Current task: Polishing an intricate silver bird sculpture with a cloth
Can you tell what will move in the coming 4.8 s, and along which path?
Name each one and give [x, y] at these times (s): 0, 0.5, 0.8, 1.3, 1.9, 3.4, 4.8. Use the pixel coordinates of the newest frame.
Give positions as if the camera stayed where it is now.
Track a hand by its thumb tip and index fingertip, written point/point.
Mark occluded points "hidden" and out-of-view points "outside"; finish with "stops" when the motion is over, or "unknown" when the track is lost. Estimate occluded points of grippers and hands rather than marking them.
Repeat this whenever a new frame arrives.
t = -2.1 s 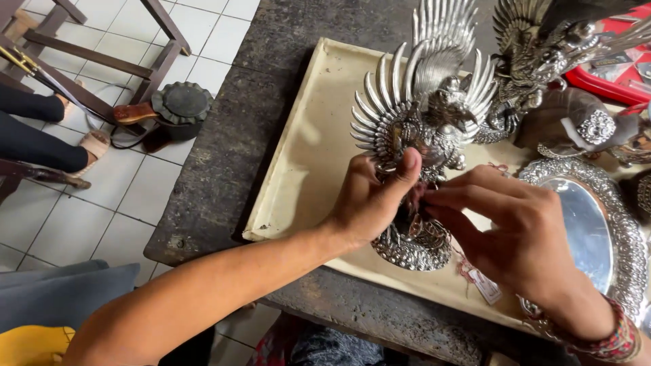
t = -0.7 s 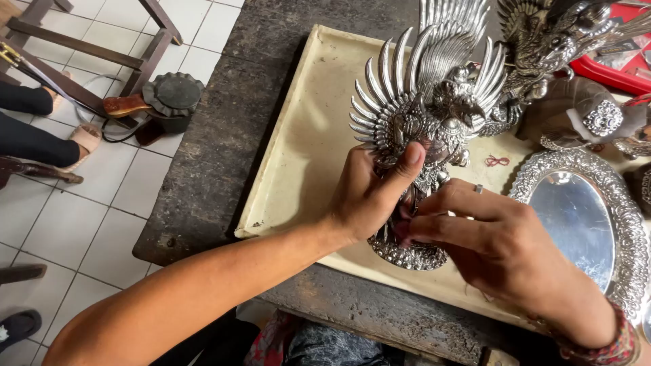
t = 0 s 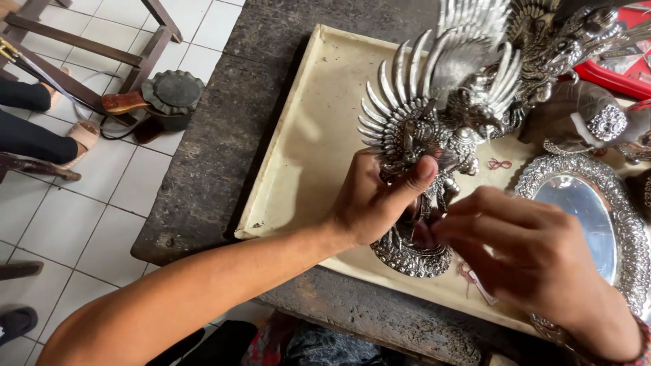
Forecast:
small maroon polishing cloth: [427, 231] [431, 203] [434, 200] [417, 198] [400, 223] [445, 207] [482, 155]
left hand: [430, 165]/[430, 189] [431, 173]/[413, 210] [424, 174]/[418, 206] [406, 154]/[383, 196] [396, 146]/[383, 189] [395, 144]/[387, 191] [393, 142]/[382, 186]
right hand: [438, 241]/[426, 235] [439, 215]/[436, 212] [436, 213]/[435, 207] [418, 205]/[420, 208] [416, 228]/[409, 225] [447, 226]/[444, 222] [460, 172]/[475, 170]

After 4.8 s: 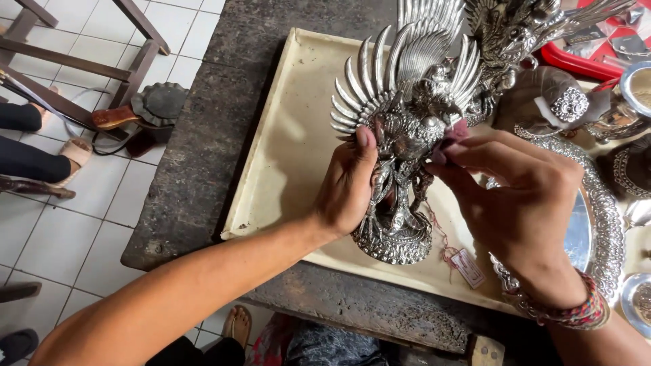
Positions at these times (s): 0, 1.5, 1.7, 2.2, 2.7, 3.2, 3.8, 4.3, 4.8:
small maroon polishing cloth: [450, 140] [431, 187] [413, 179] [428, 172] [430, 180] [438, 174] [406, 184] [414, 181] [411, 193]
left hand: [364, 134]/[359, 177] [357, 127]/[356, 171] [355, 128]/[355, 166] [359, 130]/[355, 174] [357, 130]/[354, 167] stops
right hand: [431, 159]/[443, 155] [438, 203]/[436, 184] [432, 196]/[419, 181] [430, 197]/[428, 178] [433, 199]/[432, 197] [428, 199]/[427, 205] [422, 208]/[411, 195] [424, 196]/[412, 172] [420, 201]/[411, 195]

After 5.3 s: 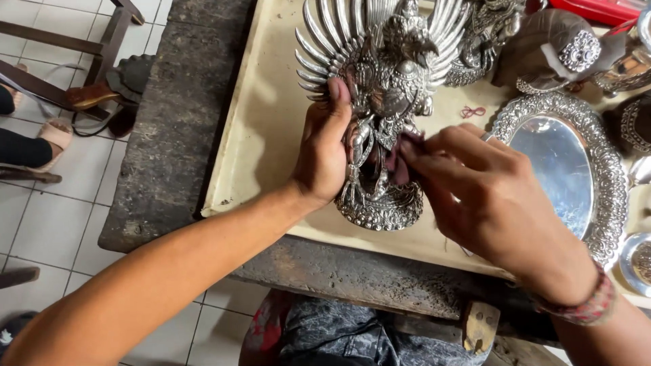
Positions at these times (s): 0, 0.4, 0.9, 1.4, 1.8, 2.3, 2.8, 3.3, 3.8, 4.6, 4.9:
silver winged bird sculpture: [384, 86] [391, 93] [398, 96] [390, 93] [392, 94] [398, 92] [393, 92] [389, 86] [397, 100] [394, 95] [393, 89]
small maroon polishing cloth: [403, 157] [377, 186] [400, 197] [408, 238] [363, 221] [364, 147] [361, 145] [407, 132] [458, 52] [460, 61] [394, 140]
left hand: [339, 94]/[361, 99] [342, 94]/[337, 129] [345, 92]/[343, 132] [341, 89]/[341, 130] [340, 91]/[339, 131] [340, 90]/[359, 144] [342, 92]/[357, 136] [339, 88]/[345, 127] [347, 97]/[339, 140] [348, 96]/[342, 137] [343, 86]/[348, 128]
right hand: [415, 173]/[400, 158] [406, 197]/[379, 193] [421, 214]/[392, 211] [435, 257]/[413, 236] [408, 241]/[379, 216] [385, 173]/[376, 172] [379, 163]/[368, 164] [424, 153]/[398, 144] [445, 92]/[439, 85] [426, 98]/[440, 85] [408, 148]/[402, 155]

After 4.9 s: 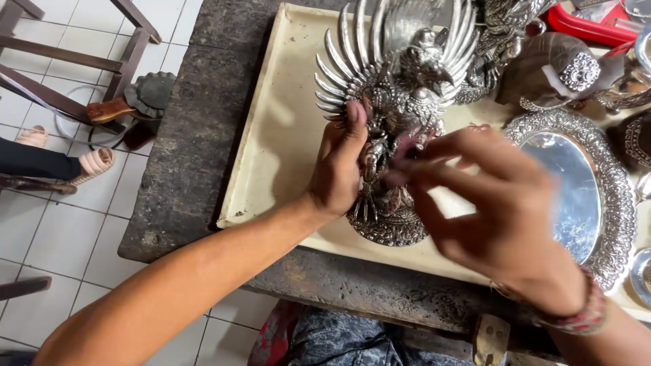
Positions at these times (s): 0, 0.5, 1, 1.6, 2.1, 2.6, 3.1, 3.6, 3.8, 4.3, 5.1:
silver winged bird sculpture: [402, 110] [410, 122] [402, 112] [398, 109] [403, 110] [406, 113] [404, 108] [405, 112] stops
small maroon polishing cloth: [403, 158] [448, 83] [445, 110] [404, 145] [434, 160] [429, 154] [424, 162] [430, 164] [429, 162] [437, 175] [432, 169]
left hand: [355, 107]/[359, 145] [367, 122]/[363, 157] [356, 112]/[367, 138] [354, 109]/[361, 146] [356, 110]/[359, 145] [359, 114]/[353, 153] [355, 111]/[351, 153] [359, 111]/[356, 154] [357, 108]/[360, 156] [355, 113]/[358, 158] [361, 110]/[366, 160]
right hand: [417, 165]/[411, 171] [456, 90]/[453, 85] [445, 129]/[430, 128] [424, 155]/[408, 147] [440, 169]/[439, 183] [430, 172]/[429, 167] [427, 180]/[421, 171] [433, 170]/[442, 168] [422, 171]/[433, 162] [419, 170]/[435, 171] [435, 174]/[444, 163]

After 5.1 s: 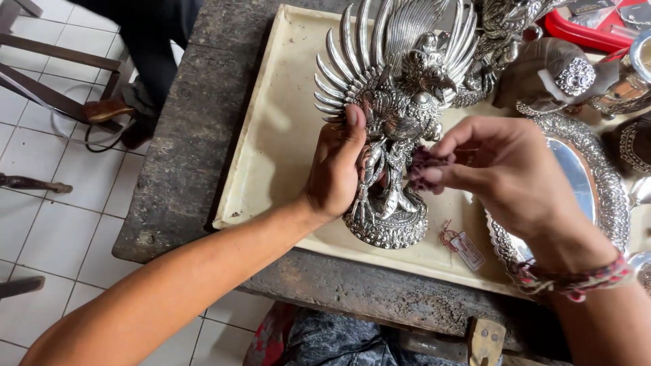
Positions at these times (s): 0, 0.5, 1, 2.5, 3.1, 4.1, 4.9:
left hand: [357, 110]/[361, 160] [354, 111]/[360, 151] [355, 115]/[352, 153] [355, 113]/[365, 151] [356, 112]/[356, 152] [360, 111]/[385, 136] [362, 111]/[362, 154]
right hand: [430, 175]/[438, 164] [414, 159]/[432, 173] [422, 175]/[434, 172] [412, 166]/[433, 166] [425, 170]/[432, 167] [413, 161]/[427, 155] [416, 179]/[434, 169]

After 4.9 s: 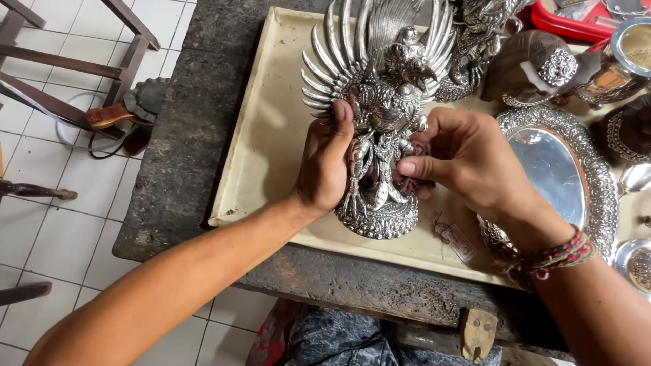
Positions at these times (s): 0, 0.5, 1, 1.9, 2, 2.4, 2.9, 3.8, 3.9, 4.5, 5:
silver winged bird sculpture: [387, 106] [378, 82] [375, 98] [379, 99] [376, 98] [379, 99] [377, 97] [379, 100] [374, 94] stops
small maroon polishing cloth: [413, 171] [428, 145] [409, 156] [412, 151] [408, 151] [420, 170] [412, 151] [409, 150] [409, 151] [409, 156] [432, 162]
left hand: [342, 107]/[346, 148] [330, 76]/[340, 83] [322, 81]/[365, 70] [326, 88]/[360, 86] [324, 85]/[363, 67] [325, 86]/[362, 83] [324, 84]/[356, 73] [325, 85]/[359, 67] [322, 86]/[346, 62] [322, 84]/[357, 57] [321, 85]/[346, 58]
right hand: [400, 171]/[416, 161] [433, 149]/[429, 130] [394, 149]/[413, 152] [400, 157]/[419, 158] [397, 145]/[418, 154] [416, 171]/[429, 174] [406, 155]/[416, 152] [404, 144]/[418, 150] [404, 153]/[414, 158] [403, 156]/[415, 163] [430, 165]/[438, 164]

